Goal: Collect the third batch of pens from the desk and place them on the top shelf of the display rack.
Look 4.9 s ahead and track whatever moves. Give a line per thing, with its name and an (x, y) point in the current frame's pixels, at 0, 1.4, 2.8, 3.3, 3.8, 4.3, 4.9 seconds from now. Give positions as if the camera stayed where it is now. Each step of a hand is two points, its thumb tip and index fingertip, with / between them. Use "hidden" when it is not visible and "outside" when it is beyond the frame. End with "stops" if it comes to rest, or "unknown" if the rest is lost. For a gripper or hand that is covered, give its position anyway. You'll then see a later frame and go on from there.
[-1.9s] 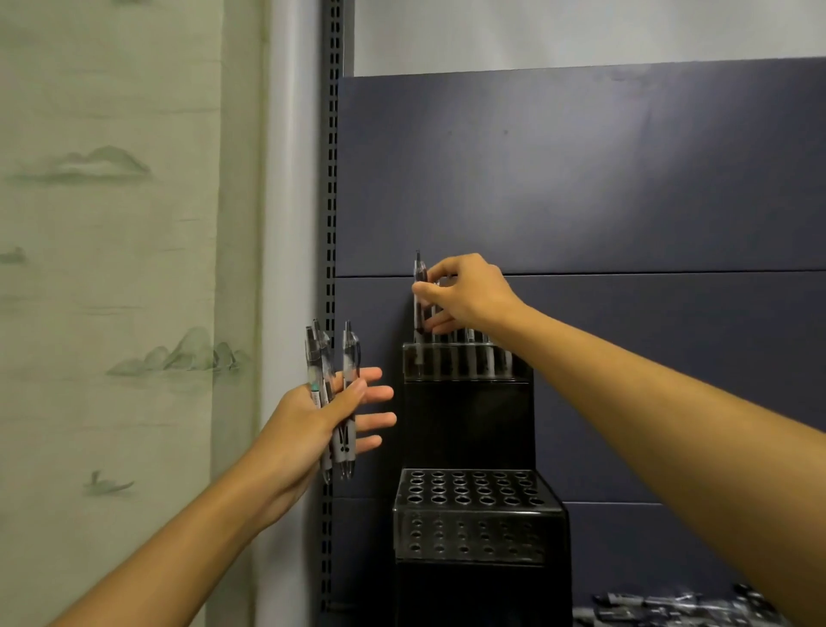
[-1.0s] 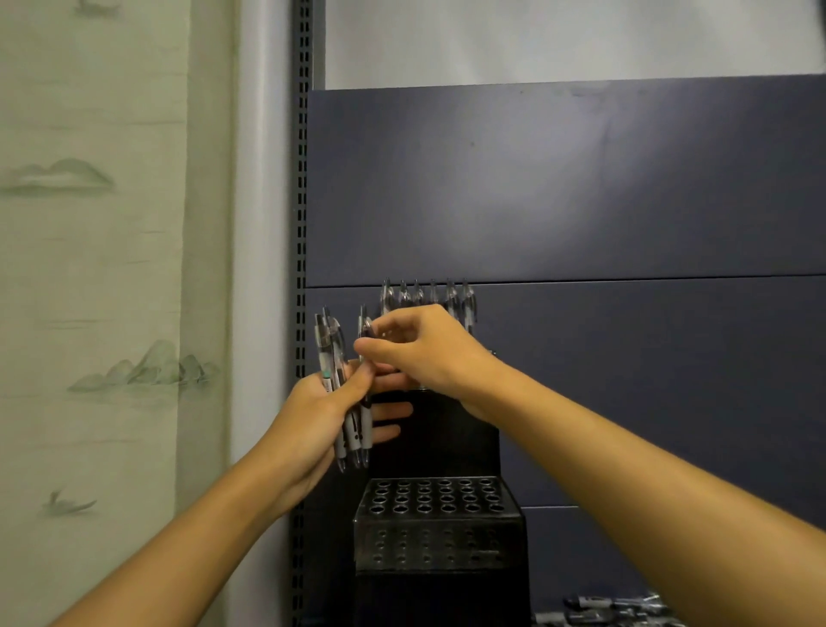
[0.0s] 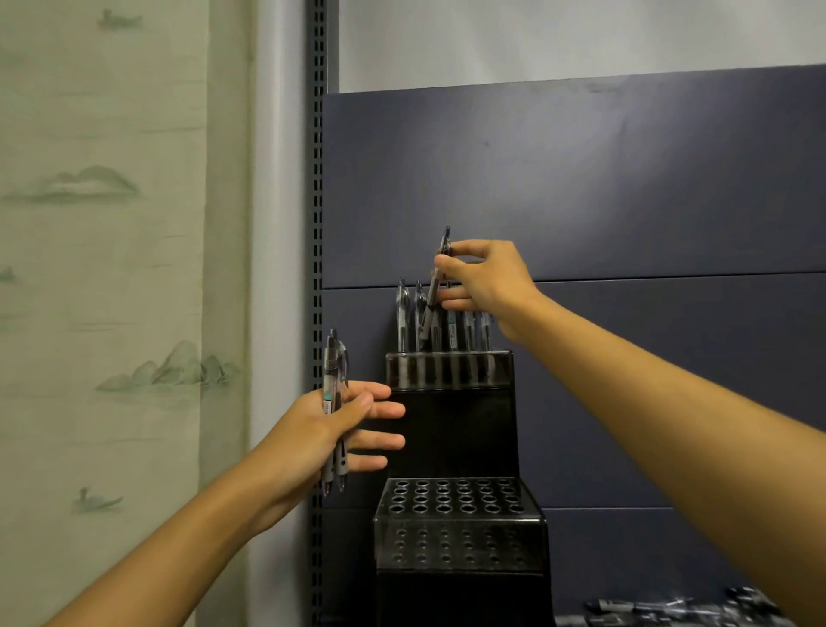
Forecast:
grey gel pen: (434, 288) (420, 331) stops
grey gel pen: hidden (334, 421) (450, 296) (438, 330) hidden hidden (433, 328)
grey gel pen: (328, 408) (319, 420) (321, 427) (331, 428) (373, 403) (435, 285) (453, 318)
left hand: (369, 393)/(390, 391) (362, 398)/(384, 398) (363, 402)/(388, 396) (371, 401)/(398, 395) (413, 379)/(440, 378) (397, 404)/(412, 387) (381, 414)/(397, 401)
right hand: (437, 260)/(440, 250) (406, 296)/(425, 307) (452, 271)/(454, 262) (426, 313)/(443, 323) (362, 349)/(361, 356) (437, 245)/(441, 251) (445, 284)/(453, 285)

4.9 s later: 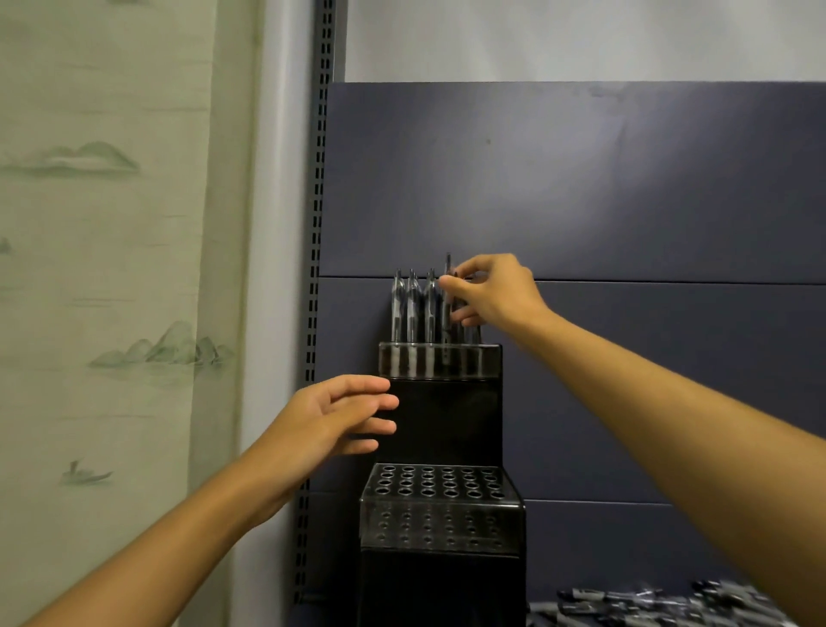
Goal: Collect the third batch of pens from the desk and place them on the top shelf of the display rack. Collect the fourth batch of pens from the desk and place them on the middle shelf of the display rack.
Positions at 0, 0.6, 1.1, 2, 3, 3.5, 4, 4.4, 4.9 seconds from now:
bunch of grey gel pens: hidden hidden hidden outside outside outside (791, 594) outside outside
left hand: (373, 398)/(389, 387) (373, 402)/(391, 392) (624, 511)/(644, 492) outside outside outside (809, 607)/(815, 601) outside (825, 621)/outside
right hand: (441, 276)/(449, 277) (438, 294)/(457, 307) (627, 476)/(620, 452) outside outside outside outside/(811, 552) (814, 625)/(794, 581) outside/(800, 559)

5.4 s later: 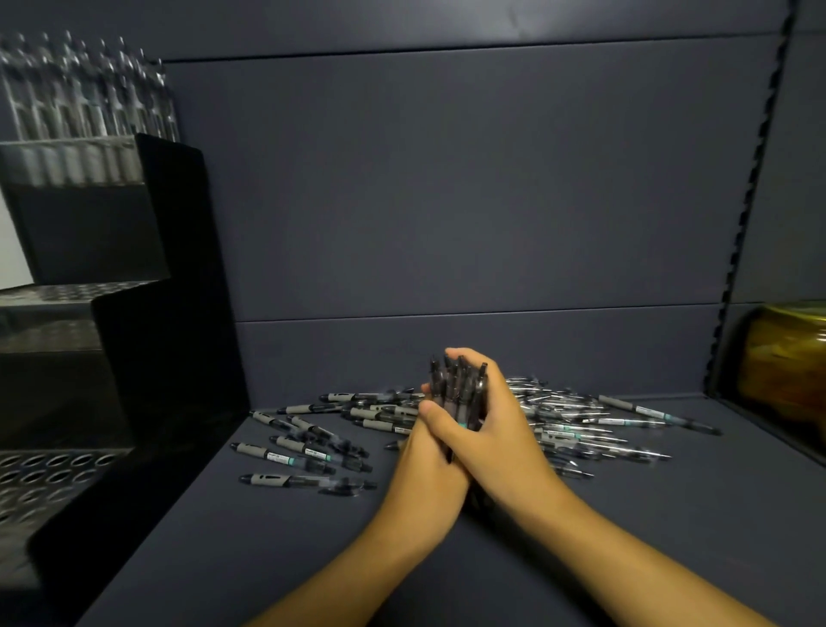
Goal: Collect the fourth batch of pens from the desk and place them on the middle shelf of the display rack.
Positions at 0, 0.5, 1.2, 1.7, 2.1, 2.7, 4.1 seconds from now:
bunch of grey gel pens: (460, 423) (435, 401) (234, 207) outside outside outside outside
grey gel pen: hidden hidden (238, 188) outside outside (43, 20) hidden
left hand: (480, 417)/(476, 382) (465, 397)/(476, 393) (277, 192)/(295, 161) outside outside outside outside/(13, 147)
right hand: (422, 408)/(441, 352) (423, 396)/(443, 331) (273, 159)/(244, 128) outside outside outside outside

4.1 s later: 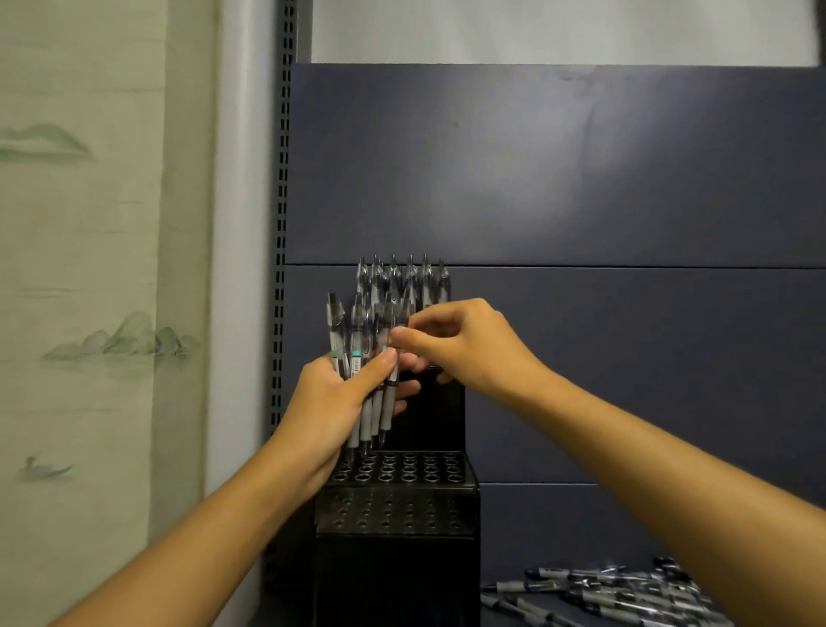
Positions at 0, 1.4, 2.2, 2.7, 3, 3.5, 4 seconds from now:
bunch of grey gel pens: (361, 374) (316, 394) (308, 397) (325, 396) (260, 405) (225, 440) (231, 452)
grey gel pen: (394, 368) (447, 292) (445, 313) stops
grey gel pen: hidden hidden hidden (352, 393) (378, 329) (362, 387) (355, 400)
left hand: (388, 350)/(405, 351) (347, 367)/(360, 354) (342, 365)/(355, 363) (363, 368)/(384, 365) (302, 378)/(320, 362) (268, 410)/(284, 395) (274, 422)/(289, 407)
right hand: (390, 327)/(395, 336) (438, 274)/(450, 276) (417, 303)/(428, 321) (358, 338)/(364, 344) (390, 283)/(387, 286) (367, 350)/(367, 345) (351, 365)/(359, 363)

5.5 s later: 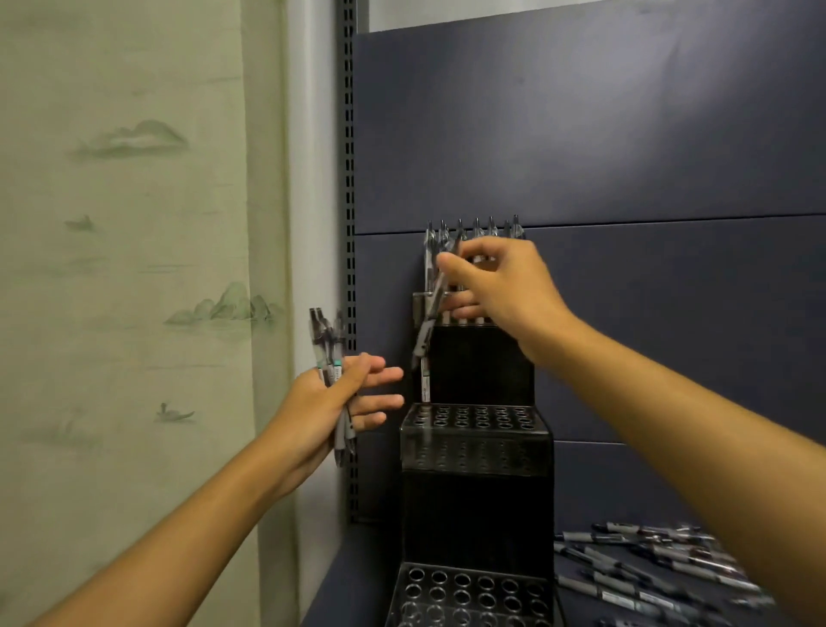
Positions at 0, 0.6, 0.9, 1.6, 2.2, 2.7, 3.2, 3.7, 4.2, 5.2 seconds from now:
bunch of grey gel pens: (334, 384) (327, 399) (330, 405) (344, 368) (371, 369) (336, 371) (313, 402) (321, 402) (346, 392) hidden
grey gel pen: (435, 297) (450, 355) (445, 372) (446, 381) stops
grey gel pen: hidden hidden hidden hidden (385, 367) (464, 291) (470, 346) (466, 359) (463, 378) (461, 380)
left hand: (368, 354)/(389, 363) (364, 373)/(375, 383) (366, 379)/(377, 387) (384, 340)/(397, 347) (409, 342)/(426, 360) (359, 341)/(384, 347) (337, 374)/(357, 385) (346, 376)/(366, 385) (374, 365)/(395, 375) (436, 340)/(465, 341)
right hand: (442, 256)/(441, 260) (444, 323)/(451, 322) (429, 351)/(445, 358) (367, 317)/(383, 324) (387, 320)/(386, 332) (474, 254)/(471, 247) (472, 309)/(473, 302) (465, 334)/(465, 325) (457, 354)/(467, 369) (422, 314)/(419, 322)

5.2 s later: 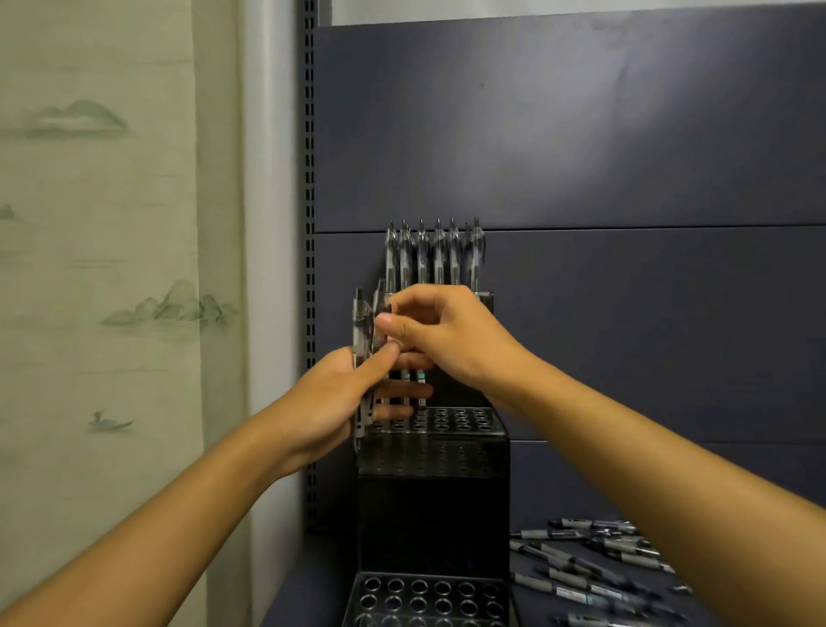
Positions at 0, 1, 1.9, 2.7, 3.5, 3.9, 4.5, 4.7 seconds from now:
grey gel pen: (376, 353) (448, 356) (442, 383) stops
grey gel pen: (359, 366) (288, 389) (332, 363) (433, 306) (468, 357) (460, 381) stops
left hand: (396, 341)/(426, 341) (317, 362)/(342, 366) (366, 334)/(392, 343) (351, 371)/(363, 356) (359, 375)/(372, 365) (361, 385)/(375, 372) (504, 363)/(522, 356) (633, 423)/(646, 416)
right hand: (382, 314)/(378, 322) (446, 327)/(449, 325) (399, 307)/(418, 317) (433, 271)/(439, 277) (464, 332)/(472, 335) (452, 361)/(466, 365) (540, 386)/(540, 378) (634, 437)/(624, 418)

